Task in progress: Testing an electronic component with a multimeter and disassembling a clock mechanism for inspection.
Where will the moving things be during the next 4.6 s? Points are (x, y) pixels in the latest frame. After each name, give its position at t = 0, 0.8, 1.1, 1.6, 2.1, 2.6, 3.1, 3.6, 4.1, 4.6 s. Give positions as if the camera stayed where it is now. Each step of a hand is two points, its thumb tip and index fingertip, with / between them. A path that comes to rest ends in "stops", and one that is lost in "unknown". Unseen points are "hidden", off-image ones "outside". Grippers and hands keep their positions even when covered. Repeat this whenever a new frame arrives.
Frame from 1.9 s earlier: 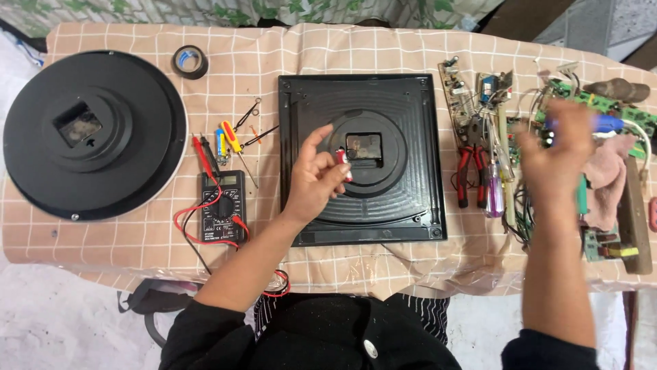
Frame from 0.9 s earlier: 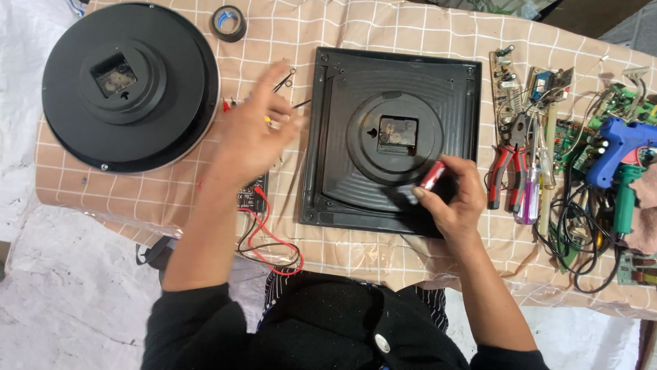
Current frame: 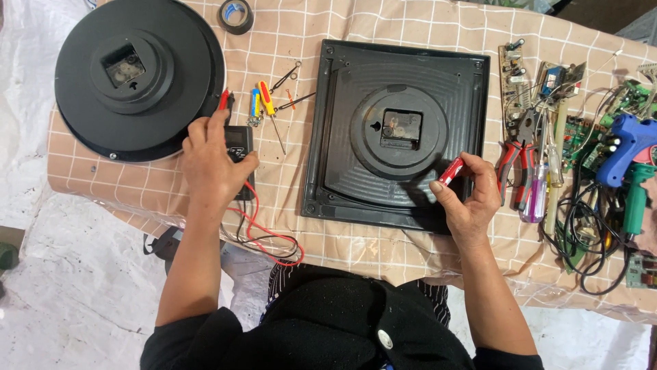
red battery: (451, 172) (451, 172) (451, 171) (451, 171) (450, 172) (450, 172) (451, 173) (451, 173) (453, 173) (467, 167)
black multimeter with leads: (238, 161) (234, 188) stops
small metal battery contact: hidden hidden (252, 124) (255, 127) hidden hidden hidden hidden (252, 115) (293, 135)
left hand: (252, 162)/(225, 114) (254, 132)/(261, 120) (250, 131)/(249, 121) (250, 134)/(257, 128) (255, 132)/(256, 131) (252, 125)/(253, 123) (258, 132)/(257, 129) (258, 128)/(255, 130) (257, 120)/(254, 123) (298, 132)/(301, 133)
right hand: (433, 182)/(465, 155) (432, 182)/(464, 155) (434, 182)/(464, 154) (437, 182)/(465, 156) (433, 181)/(462, 157) (433, 182)/(462, 157) (434, 182)/(462, 158) (433, 183)/(461, 158) (435, 183)/(463, 158) (449, 180)/(484, 153)

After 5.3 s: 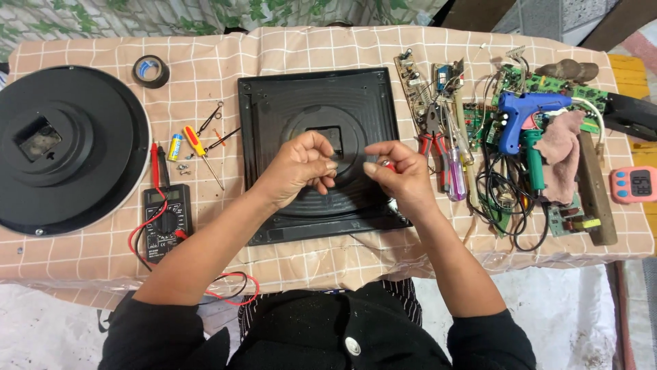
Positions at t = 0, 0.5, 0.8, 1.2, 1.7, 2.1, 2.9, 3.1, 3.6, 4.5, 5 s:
red battery: (387, 164) (366, 174) (367, 171) (371, 159) (358, 156) (349, 147) (367, 154) (371, 156) (392, 178) (373, 179) (371, 181)
small metal battery contact: (333, 168) (340, 176) (341, 170) (343, 154) stops
left hand: (335, 167)/(333, 153) (337, 174)/(339, 154) (340, 170)/(338, 148) (320, 157)/(325, 151) (317, 163)/(325, 154) (321, 173)/(327, 158) (328, 177)/(331, 155) (327, 179)/(333, 155) (330, 183)/(329, 158) (332, 185)/(328, 160) (340, 187)/(335, 158)
right hand: (366, 166)/(369, 148) (344, 172)/(341, 169) (341, 174)/(343, 170) (345, 158)/(347, 155) (339, 158)/(342, 155) (338, 154)/(337, 152) (337, 157)/(335, 152) (353, 157)/(349, 149) (369, 172)/(369, 166) (354, 181)/(359, 151) (353, 184)/(358, 150)

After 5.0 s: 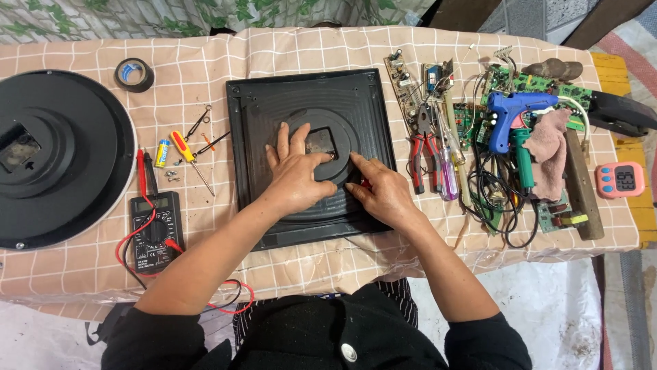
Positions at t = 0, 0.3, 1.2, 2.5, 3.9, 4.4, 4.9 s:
red battery: (365, 184) (366, 184) (401, 174) (409, 181) stops
clear tester screwdriver: (453, 143) (453, 143) (453, 143) (453, 143) (458, 139) (430, 131) (298, 155)
left hand: (335, 192)/(329, 162) (334, 189)/(330, 160) (325, 192)/(320, 159) (314, 196)/(307, 154) (316, 194)/(308, 154) (315, 179)/(307, 143) (301, 168)/(306, 130)
right hand: (348, 187)/(352, 153) (349, 187)/(352, 154) (396, 178)/(399, 166) (460, 195)/(464, 183) (469, 149)/(475, 149) (450, 130)/(452, 128) (298, 152)/(293, 149)

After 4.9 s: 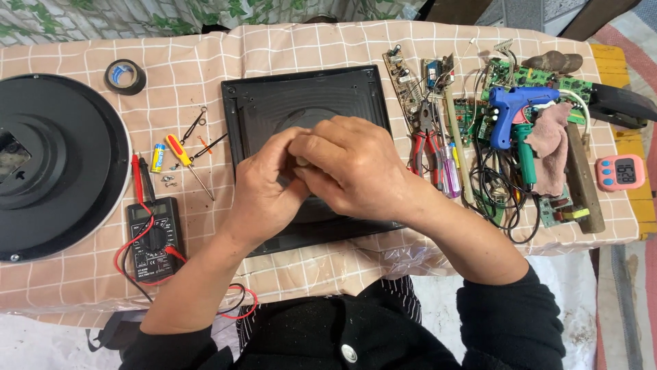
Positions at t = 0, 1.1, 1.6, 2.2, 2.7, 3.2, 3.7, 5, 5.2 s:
clear tester screwdriver: (302, 160) (284, 170) (286, 173) (283, 175) (281, 175) (288, 176) (284, 174) stops
left hand: (304, 172)/(309, 134) (287, 176)/(281, 166) (289, 177)/(284, 168) (286, 180)/(280, 170) (285, 180)/(278, 171) (292, 182)/(287, 171) (287, 179)/(281, 168) stops
right hand: (302, 158)/(297, 154) (351, 196)/(350, 158) (346, 194)/(342, 159) stops

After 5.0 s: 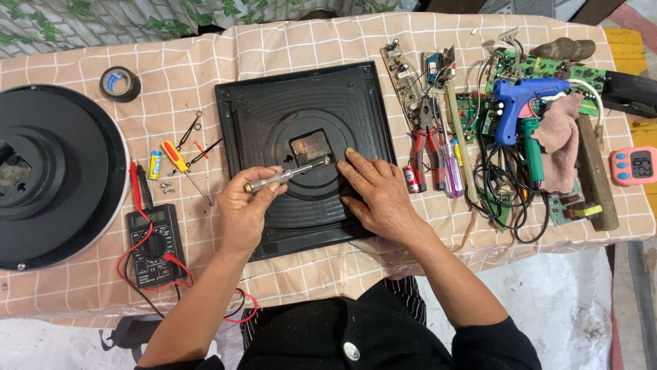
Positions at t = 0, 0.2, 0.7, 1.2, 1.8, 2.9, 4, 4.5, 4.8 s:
clear tester screwdriver: (276, 179) (275, 179) (278, 178) (277, 179) (338, 173) (346, 166) (363, 153) (366, 148) (366, 146)
left hand: (279, 183)/(274, 173) (278, 183)/(272, 173) (282, 184)/(276, 174) (281, 183)/(275, 173) (350, 176)/(349, 139) (320, 193)/(315, 143) (323, 191)/(308, 169) stops
right hand: (345, 198)/(338, 164) (345, 199)/(338, 164) (345, 199)/(339, 164) (345, 199)/(339, 164) (327, 177)/(327, 163) (336, 167)/(337, 158) (371, 146)/(365, 145) (373, 139)/(367, 141) (374, 134)/(367, 137)

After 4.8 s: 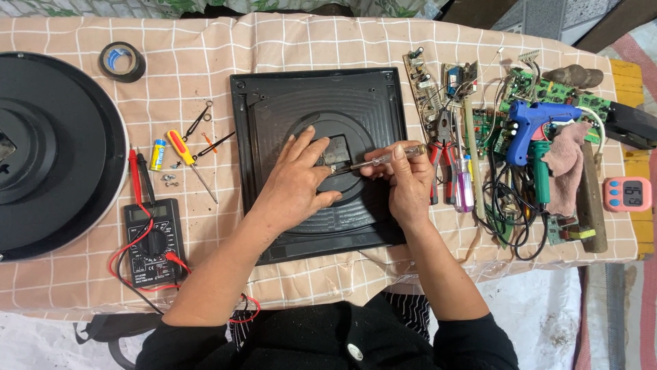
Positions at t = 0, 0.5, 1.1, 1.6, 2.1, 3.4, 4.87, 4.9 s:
left hand: (337, 199)/(328, 174) (337, 200)/(329, 172) (340, 196)/(329, 173) (339, 196)/(329, 175) (339, 196)/(329, 176) (320, 181)/(325, 175) (333, 183)/(332, 172) (334, 183)/(332, 172)

